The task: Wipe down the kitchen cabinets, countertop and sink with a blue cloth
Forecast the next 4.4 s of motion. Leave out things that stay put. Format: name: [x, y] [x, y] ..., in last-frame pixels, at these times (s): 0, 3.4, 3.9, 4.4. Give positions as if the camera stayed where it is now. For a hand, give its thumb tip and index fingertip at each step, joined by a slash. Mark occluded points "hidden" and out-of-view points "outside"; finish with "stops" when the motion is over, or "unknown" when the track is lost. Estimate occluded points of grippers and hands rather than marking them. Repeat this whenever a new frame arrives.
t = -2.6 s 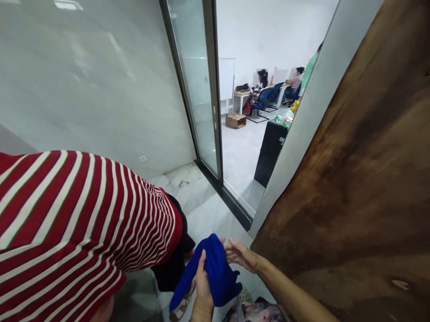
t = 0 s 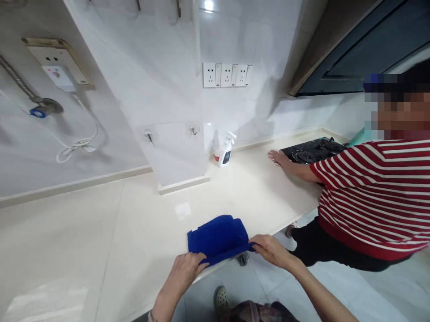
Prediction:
blue cloth: [219, 239] [229, 193] [262, 223] [229, 202]
right hand: [253, 243]/[247, 246] [217, 191]/[220, 193] [253, 220]/[254, 223] [213, 203]/[215, 201]

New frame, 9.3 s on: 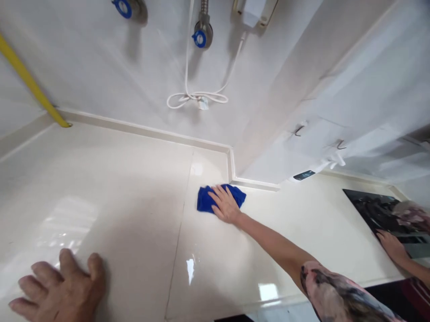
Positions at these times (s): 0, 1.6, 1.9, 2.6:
blue cloth: [219, 199] hidden hidden [152, 259]

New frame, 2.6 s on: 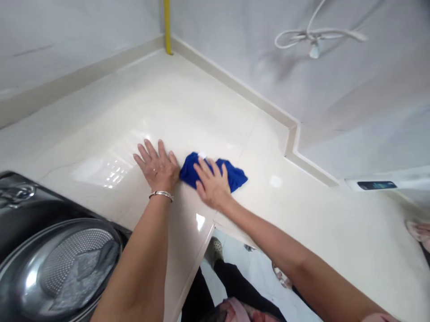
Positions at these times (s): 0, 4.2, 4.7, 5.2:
blue cloth: [212, 174] [255, 179] [267, 128] [235, 100]
right hand: [197, 183]/[194, 165] [256, 190]/[253, 174] [263, 131]/[263, 123] [224, 97]/[232, 95]

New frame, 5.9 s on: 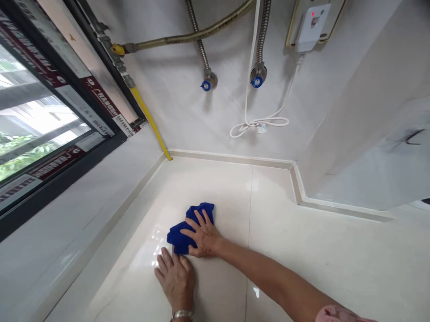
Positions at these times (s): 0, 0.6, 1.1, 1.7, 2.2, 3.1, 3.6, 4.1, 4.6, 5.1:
blue cloth: [191, 228] [295, 290] [297, 232] [220, 171] [167, 180] [155, 283] [119, 275] outside [171, 197] [158, 253]
left hand: [180, 259]/[173, 249] [182, 269]/[177, 252] [120, 313]/[117, 296] [128, 308]/[118, 295] [126, 312]/[120, 300] [117, 318]/[96, 316] outside/[128, 309] [128, 318]/[123, 305] outside/[125, 312] [119, 317]/[122, 306]
right hand: [189, 249]/[181, 230] [293, 305]/[280, 285] [276, 229]/[284, 216] [208, 172]/[216, 166] [155, 187]/[162, 177] [168, 302]/[143, 305] [119, 289]/[107, 283] outside [161, 201]/[163, 194] [147, 277]/[143, 259]

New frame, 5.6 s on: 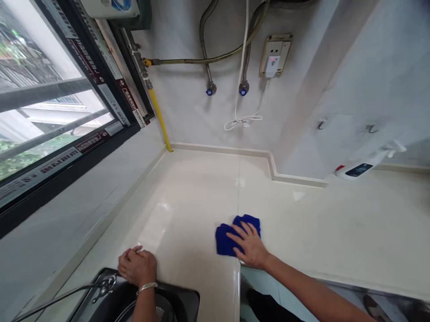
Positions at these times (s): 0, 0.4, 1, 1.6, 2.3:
blue cloth: [237, 235] [322, 246] [261, 186] [178, 191] [238, 229]
right hand: [237, 249]/[228, 234] [311, 249]/[309, 234] [250, 184]/[257, 179] [170, 200]/[169, 189] [241, 242]/[229, 230]

